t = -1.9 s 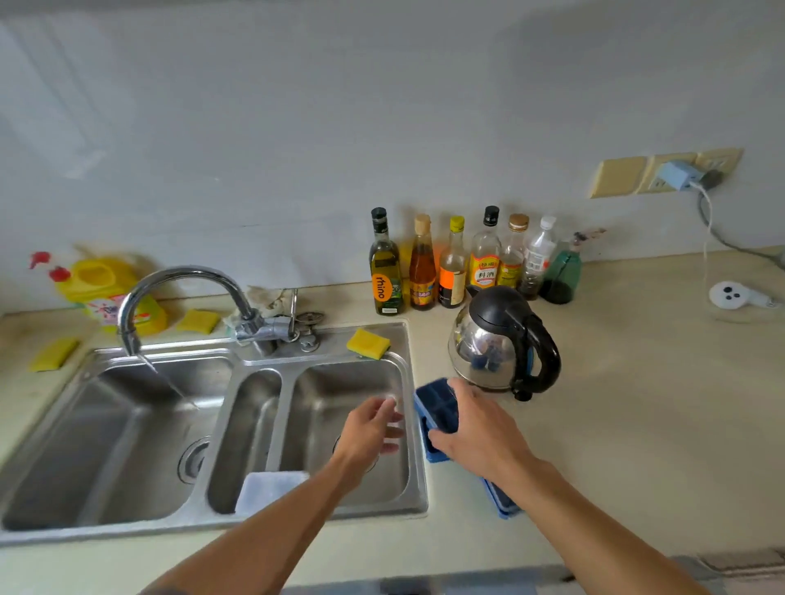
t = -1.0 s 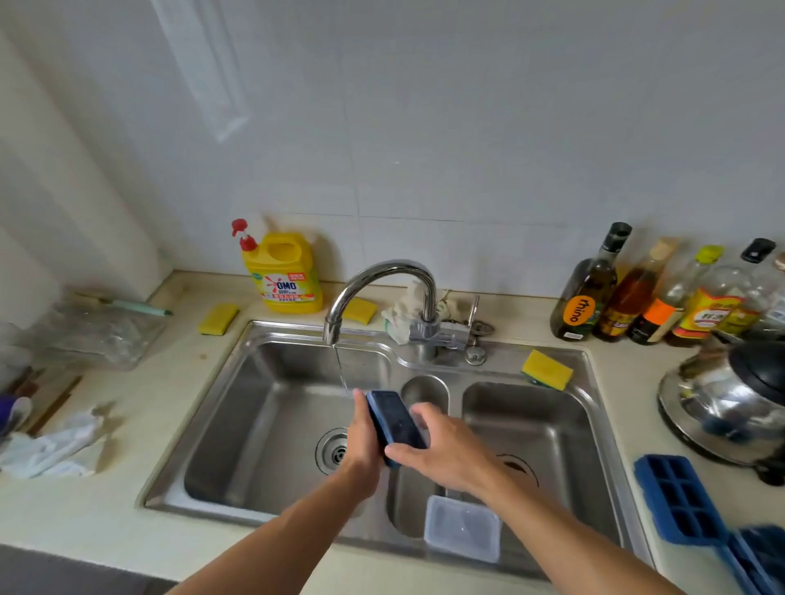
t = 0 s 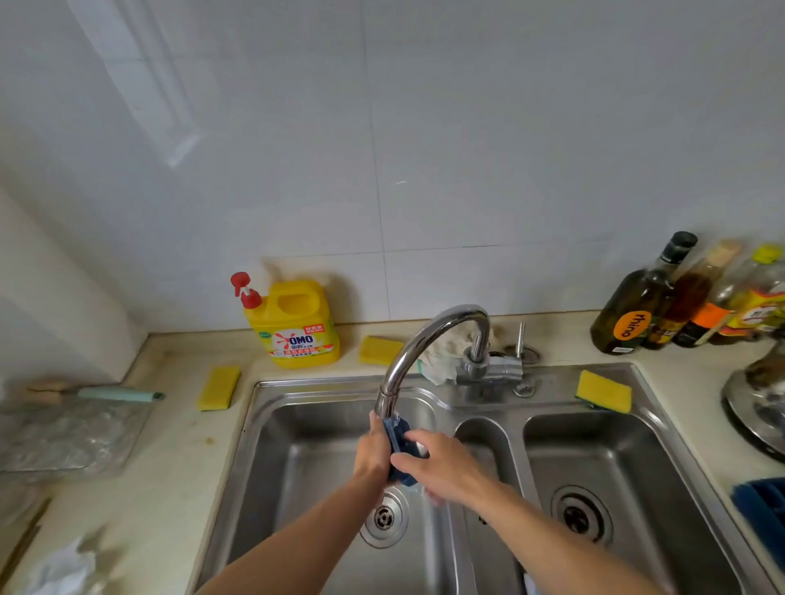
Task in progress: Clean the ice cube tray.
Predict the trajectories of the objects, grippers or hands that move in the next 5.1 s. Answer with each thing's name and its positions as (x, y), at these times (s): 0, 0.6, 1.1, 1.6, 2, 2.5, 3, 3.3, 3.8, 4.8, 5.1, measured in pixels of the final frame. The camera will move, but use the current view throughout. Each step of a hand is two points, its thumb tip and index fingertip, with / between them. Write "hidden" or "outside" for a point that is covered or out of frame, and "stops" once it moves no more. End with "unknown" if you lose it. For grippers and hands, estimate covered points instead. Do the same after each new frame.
blue ice cube tray: (400, 450) (398, 446) (402, 440) (392, 431) (392, 431) (393, 440) (397, 439) (391, 444) (396, 427) (374, 423) (375, 420)
clear plastic tray lid: (405, 444) (406, 426) (421, 418) (471, 455) (534, 539) outside outside outside outside hidden hidden
left hand: (377, 411)/(404, 434) (387, 416)/(399, 434) (396, 408)/(401, 430) (379, 397)/(397, 416) (385, 408)/(393, 413) (391, 416)/(385, 425) (386, 411)/(390, 420) (365, 410)/(397, 422) (377, 435)/(387, 421) (371, 440)/(368, 428) (366, 424)/(349, 414)
right hand: (393, 454)/(395, 445) (401, 429)/(406, 418) (417, 435)/(427, 415) (482, 495)/(488, 468) (569, 566)/(543, 507) outside/(573, 566) (485, 495)/(494, 444) (409, 453)/(411, 450) (418, 416)/(416, 427) (389, 431)/(392, 417) (393, 425)/(401, 418)

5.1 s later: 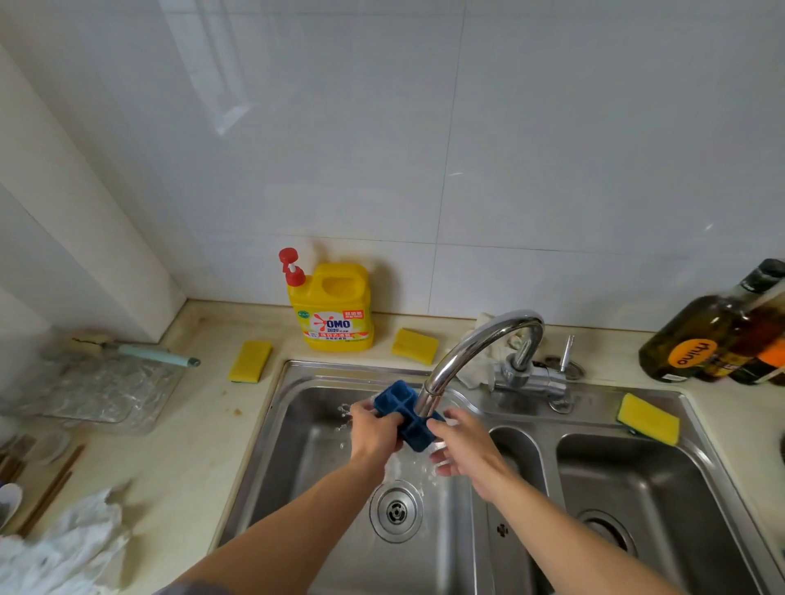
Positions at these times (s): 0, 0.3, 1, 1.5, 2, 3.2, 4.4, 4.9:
blue ice cube tray: (408, 416) (417, 424) (421, 437) (428, 422) (416, 427) (439, 418) (406, 420) (423, 434)
left hand: (399, 419)/(381, 406) (407, 420)/(397, 407) (407, 423)/(419, 410) (401, 434)/(413, 422) (385, 420)/(398, 415) (385, 390)/(433, 410) (363, 369)/(392, 393) (389, 411)/(406, 422)
right hand: (428, 425)/(436, 418) (440, 439)/(428, 436) (430, 436)/(429, 419) (427, 417)/(440, 411) (440, 434)/(429, 432) (458, 389)/(456, 407) (424, 404)/(418, 421) (451, 399)/(439, 428)

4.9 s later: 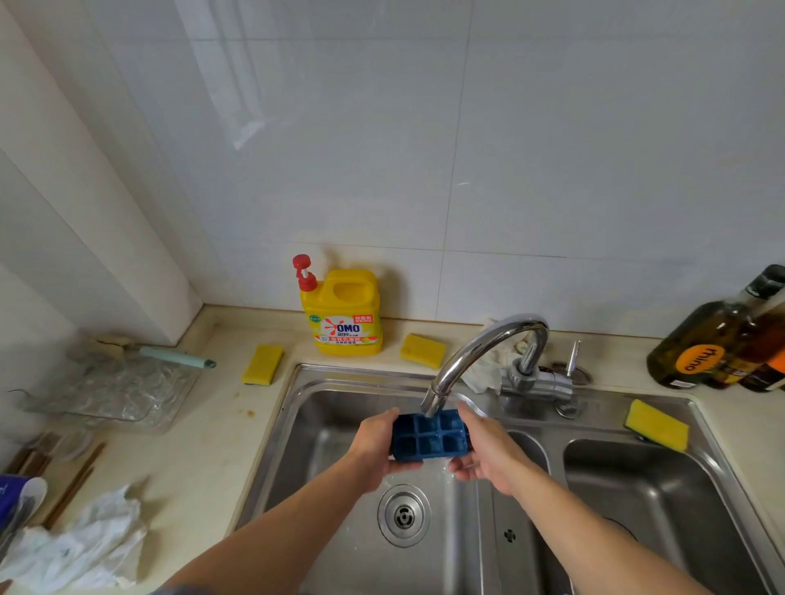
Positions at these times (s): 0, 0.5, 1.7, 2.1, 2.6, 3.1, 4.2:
blue ice cube tray: (430, 436) (456, 425) (454, 419) (444, 429) (424, 422) (433, 432) (439, 448)
left hand: (398, 413)/(414, 424) (430, 410)/(449, 418) (423, 403)/(442, 412) (409, 405)/(426, 420) (390, 393)/(405, 407) (401, 401)/(414, 418) (414, 407)/(426, 428)
right hand: (458, 402)/(446, 430) (489, 394)/(474, 420) (489, 388)/(477, 410) (481, 405)/(469, 435) (461, 399)/(446, 426) (465, 409)/(452, 431) (466, 417)/(453, 458)

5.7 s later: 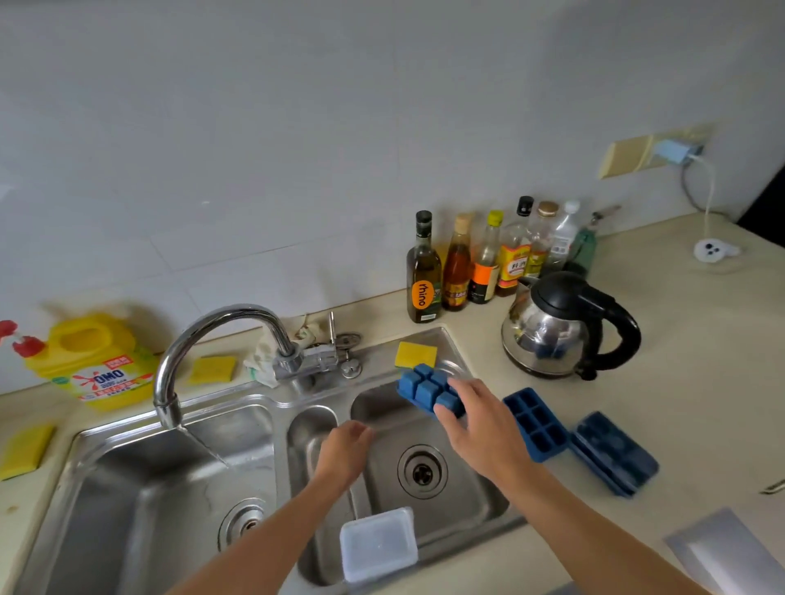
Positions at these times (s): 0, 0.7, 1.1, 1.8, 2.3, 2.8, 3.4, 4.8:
blue ice cube tray: (432, 391) (445, 418) (441, 429) (481, 397) (533, 423) stops
blue ice cube tray: (616, 453) (616, 453) (616, 453) (616, 453) (616, 453) (607, 444) (528, 373) (190, 470)
clear plastic tray lid: (618, 448) (618, 448) (618, 448) (618, 448) (618, 448) (610, 440) (532, 368) (195, 461)
left hand: (368, 429)/(371, 438) (379, 423)/(381, 427) (379, 416)/(379, 415) (450, 384)/(458, 373) (511, 380)/(517, 383) (513, 388)/(511, 389) (476, 366)/(486, 375) (184, 431)/(223, 447)
right hand: (441, 402)/(448, 380) (455, 421)/(457, 400) (444, 429)/(447, 406) (505, 386)/(489, 401) (620, 414)/(625, 408) (611, 466)/(616, 419) (520, 394)/(530, 366) (157, 478)/(189, 461)

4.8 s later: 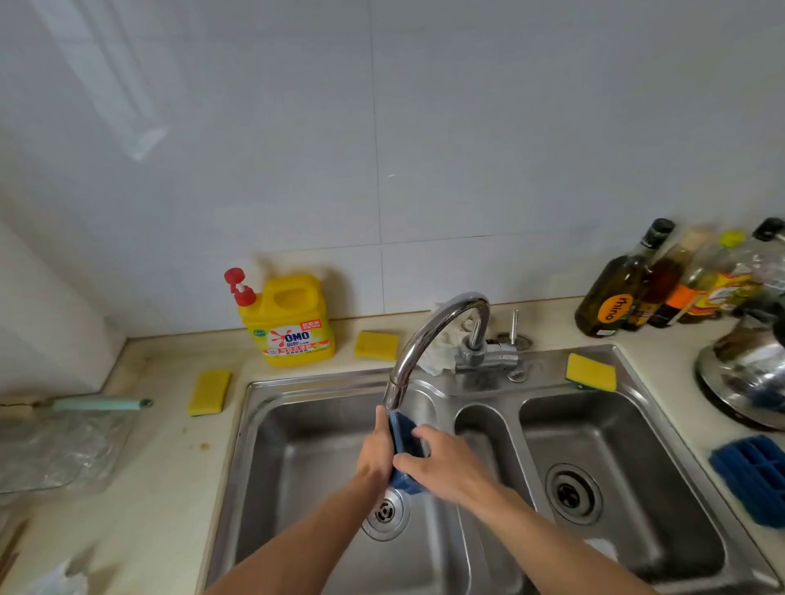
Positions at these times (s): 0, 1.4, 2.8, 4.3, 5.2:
blue ice cube tray: (404, 453) (400, 438) (416, 445) (411, 413) (404, 419)
clear plastic tray lid: (408, 445) (411, 429) (576, 573) (548, 553) (548, 553)
left hand: (382, 409)/(413, 432) (404, 397)/(410, 423) (397, 401)/(406, 424) (376, 419)/(391, 411) (385, 422)/(401, 428)
right hand: (394, 459)/(404, 444) (395, 427)/(412, 421) outside/(578, 524) (435, 410)/(435, 415) (430, 424)/(424, 406)

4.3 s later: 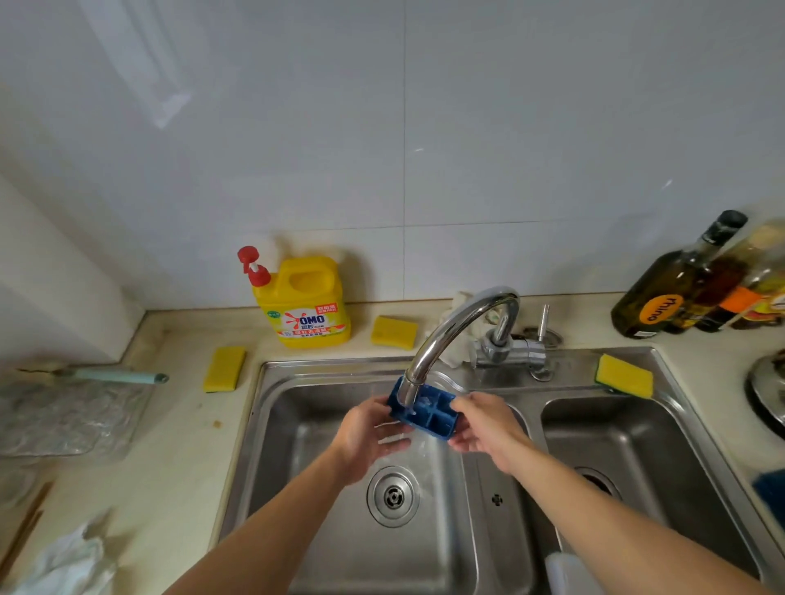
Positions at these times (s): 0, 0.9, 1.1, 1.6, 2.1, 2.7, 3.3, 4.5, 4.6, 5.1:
blue ice cube tray: (426, 409) (419, 415) (412, 412) (408, 413) (402, 413) (428, 403) (423, 398) (377, 391) (376, 395) (391, 409)
left hand: (388, 412)/(405, 404) (398, 416)/(415, 423) (393, 409)/(406, 410) (387, 396)/(391, 403) (370, 383)/(385, 400) (378, 388)/(429, 404) (369, 377)/(420, 390) (350, 359)/(362, 373) (351, 361)/(362, 378) (371, 369)/(372, 398)
right hand: (451, 407)/(451, 413) (445, 422)/(440, 403) (437, 420)/(429, 400) (429, 424)/(415, 416) (415, 412)/(411, 410) (450, 364)/(440, 387) (449, 366)/(438, 385) (415, 376)/(407, 400) (412, 383)/(405, 405) (421, 414)/(425, 406)

